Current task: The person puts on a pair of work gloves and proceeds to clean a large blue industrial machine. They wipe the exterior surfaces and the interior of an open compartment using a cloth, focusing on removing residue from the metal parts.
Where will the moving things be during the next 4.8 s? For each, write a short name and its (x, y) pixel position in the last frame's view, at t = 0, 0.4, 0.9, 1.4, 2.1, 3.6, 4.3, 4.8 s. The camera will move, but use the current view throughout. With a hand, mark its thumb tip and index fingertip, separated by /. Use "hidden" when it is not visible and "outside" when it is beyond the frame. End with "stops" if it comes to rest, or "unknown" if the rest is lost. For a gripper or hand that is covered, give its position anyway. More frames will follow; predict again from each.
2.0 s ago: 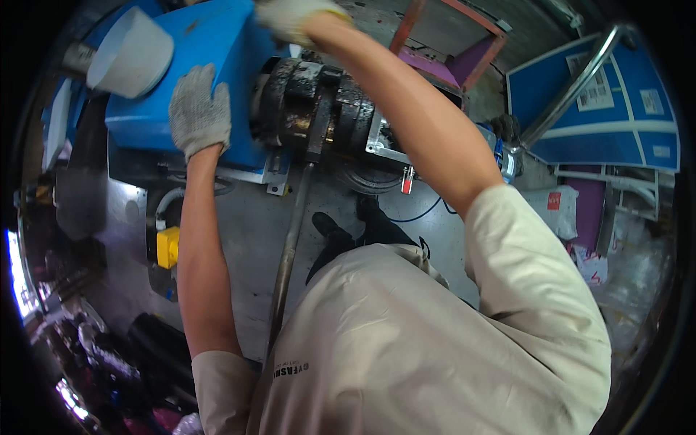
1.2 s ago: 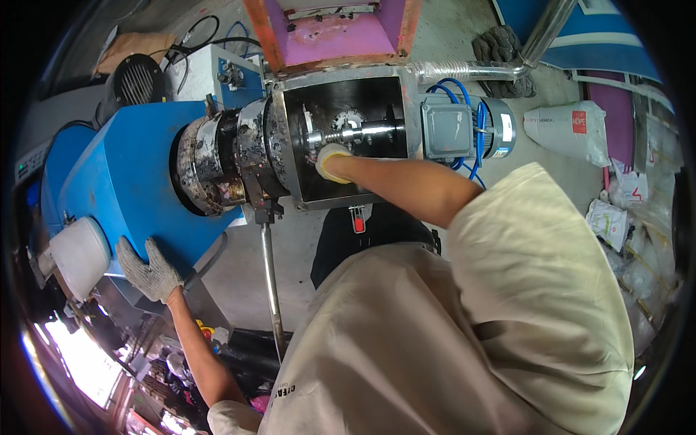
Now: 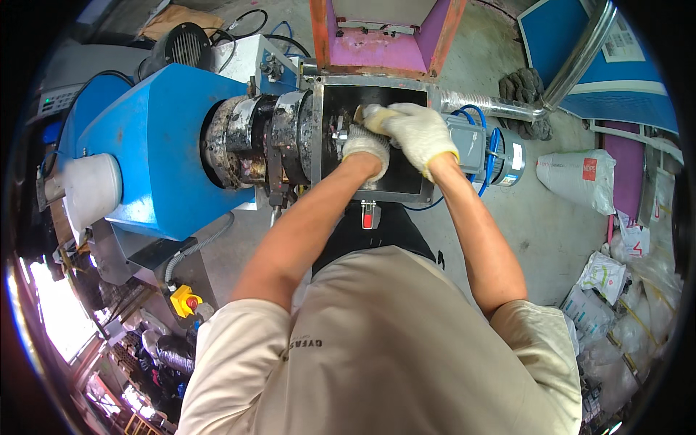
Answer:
stained off-white cloth: (373, 116) (359, 115) (357, 116) (366, 119) (352, 113) (354, 130) (353, 107) (345, 121)
left hand: (384, 141)/(386, 126) (395, 142)/(390, 125) (399, 143)/(393, 127) (402, 134)/(396, 126) (398, 131)/(396, 122) (393, 160)/(391, 140) (377, 172)/(381, 160) (360, 174)/(366, 161)
right hand: (383, 114)/(387, 123) (359, 120)/(371, 118) (359, 116)/(371, 115) (374, 108)/(373, 114) (351, 114)/(365, 116) (359, 127)/(362, 119) (347, 110)/(358, 121) (348, 119)/(355, 118)

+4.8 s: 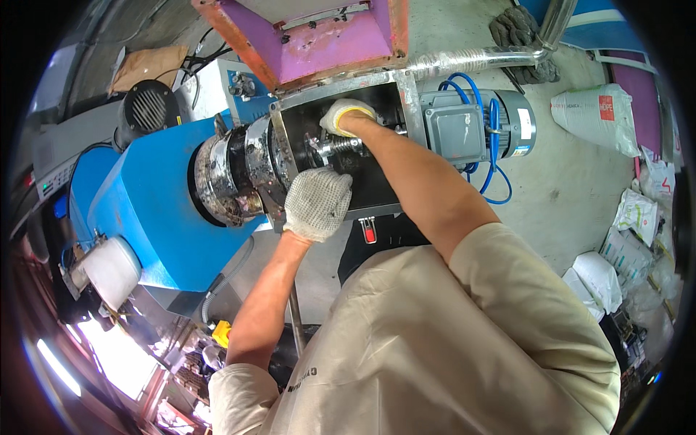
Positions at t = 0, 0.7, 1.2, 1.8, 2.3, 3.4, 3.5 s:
stained off-white cloth: (327, 122) (331, 112) (338, 138) hidden hidden (446, 221) (431, 219)
left hand: (348, 191)/(350, 176) (351, 189)/(353, 175) (351, 193)/(350, 178) (351, 190)/(352, 175) (352, 189)/(351, 177) (339, 167)/(335, 150) (340, 166)/(336, 149)
right hand: (329, 120)/(338, 115) (330, 112)/(338, 108) (333, 143)/(335, 149) (335, 133)/(339, 129) (333, 120)/(341, 120) (460, 236)/(456, 229) (443, 229)/(439, 224)

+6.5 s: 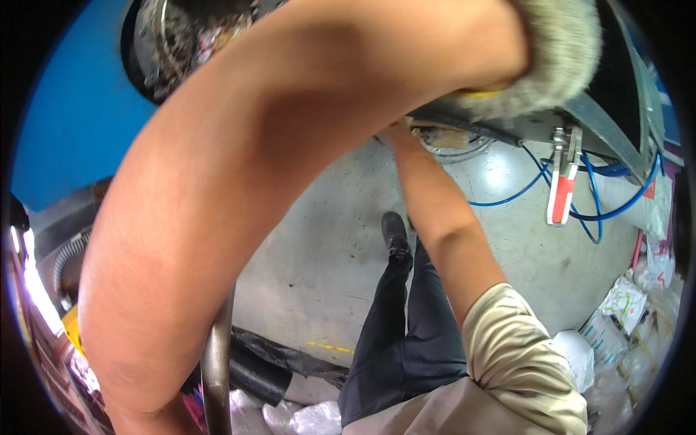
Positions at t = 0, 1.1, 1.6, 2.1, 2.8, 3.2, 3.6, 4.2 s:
metal scraper: hidden hidden hidden (518, 244) (627, 204) (631, 191) (635, 185) hidden
right hand: (378, 79)/(394, 71) (407, 161)/(411, 149) (356, 138)/(354, 143) (530, 265)/(519, 261) (640, 225)/(628, 214) (647, 203)/(637, 196) (651, 199)/(640, 190) unknown

